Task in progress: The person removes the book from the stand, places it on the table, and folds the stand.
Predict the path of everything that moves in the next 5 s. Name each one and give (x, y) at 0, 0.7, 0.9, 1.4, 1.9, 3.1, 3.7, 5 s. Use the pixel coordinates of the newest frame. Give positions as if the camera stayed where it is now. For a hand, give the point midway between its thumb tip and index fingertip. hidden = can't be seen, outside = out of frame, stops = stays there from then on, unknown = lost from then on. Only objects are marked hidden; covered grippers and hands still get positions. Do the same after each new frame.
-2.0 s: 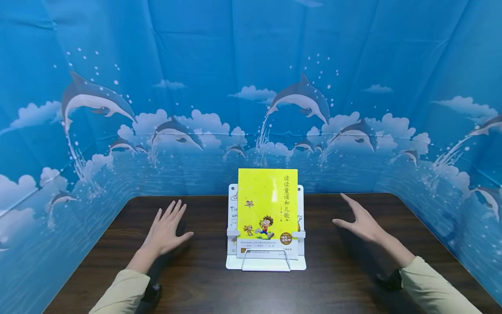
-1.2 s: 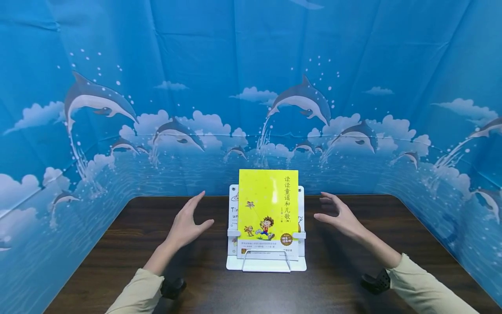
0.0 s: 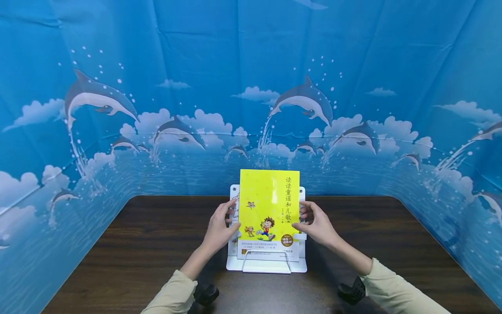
yellow children's book: (269, 215) (269, 215) (269, 215) (268, 215) (269, 215) (269, 214) (269, 209) (312, 198)
left hand: (233, 211) (234, 210) (235, 210) (235, 211) (235, 212) (235, 213) (234, 207) (275, 201)
right hand: (291, 214) (293, 213) (293, 213) (294, 210) (294, 210) (292, 211) (293, 205) (339, 190)

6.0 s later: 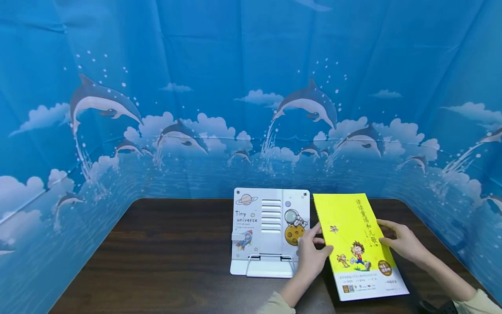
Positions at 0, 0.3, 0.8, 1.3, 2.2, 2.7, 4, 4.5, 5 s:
left hand: (322, 234) (328, 239) (329, 247) (327, 252) (324, 248) (328, 245) (281, 218) (228, 214) (230, 216)
right hand: (372, 231) (374, 236) (374, 240) (373, 242) (372, 242) (371, 237) (323, 225) (304, 221) (302, 223)

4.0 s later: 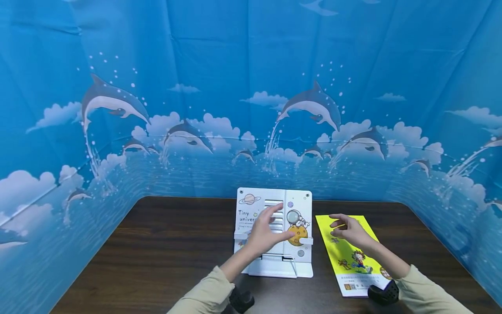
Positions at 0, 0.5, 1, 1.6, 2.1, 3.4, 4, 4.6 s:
left hand: (283, 218) (232, 212) (233, 215) (233, 216) (232, 222) (233, 229) (228, 212) (229, 213)
right hand: (325, 226) (306, 222) (304, 224) (303, 223) (301, 217) (297, 209) (287, 247) (283, 250)

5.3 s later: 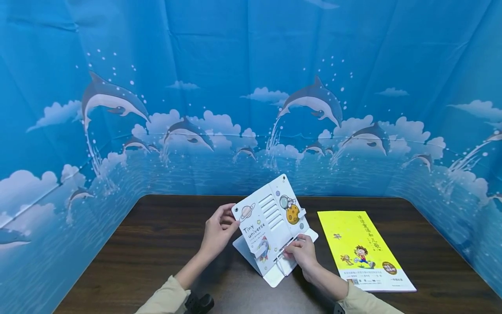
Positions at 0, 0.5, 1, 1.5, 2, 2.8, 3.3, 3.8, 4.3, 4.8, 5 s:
white folding book stand: (274, 229) (273, 228) (275, 229) (278, 230) (279, 230) (279, 230) (279, 230) (278, 230) (281, 229) stops
left hand: (233, 213) (239, 223) (248, 227) (257, 232) (258, 234) (242, 239) (249, 242) (254, 245) stops
right hand: (286, 242) (286, 235) (286, 230) (287, 228) (288, 229) (281, 235) (271, 241) (272, 242) (277, 239) (284, 236) (284, 236)

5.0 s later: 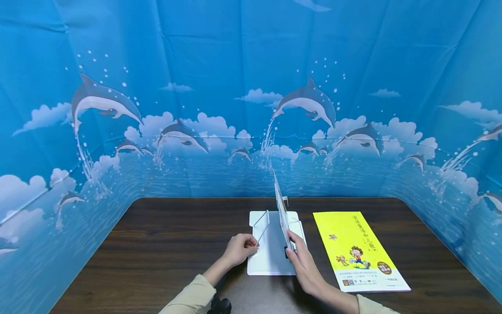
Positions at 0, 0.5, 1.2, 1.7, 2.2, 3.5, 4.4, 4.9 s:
white folding book stand: (279, 230) (280, 231) (279, 231) (280, 231) (281, 231) (275, 228) (267, 230) (264, 235)
left hand: (252, 248) (252, 247) (253, 248) (253, 249) (252, 250) (258, 220) (237, 233) (226, 245)
right hand: (279, 238) (279, 238) (279, 238) (279, 238) (281, 238) (271, 241) (276, 256) (277, 260)

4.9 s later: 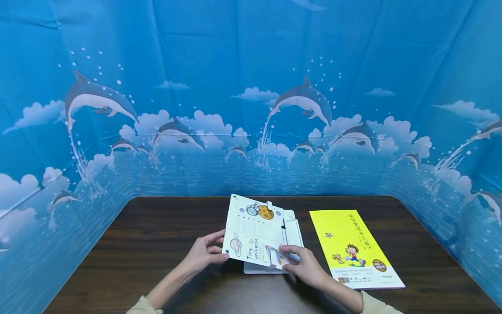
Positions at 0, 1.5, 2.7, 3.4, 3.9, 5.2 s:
left hand: (222, 244) (218, 258) stops
right hand: (273, 258) (288, 246) (285, 251) (282, 250) (260, 263) (262, 250)

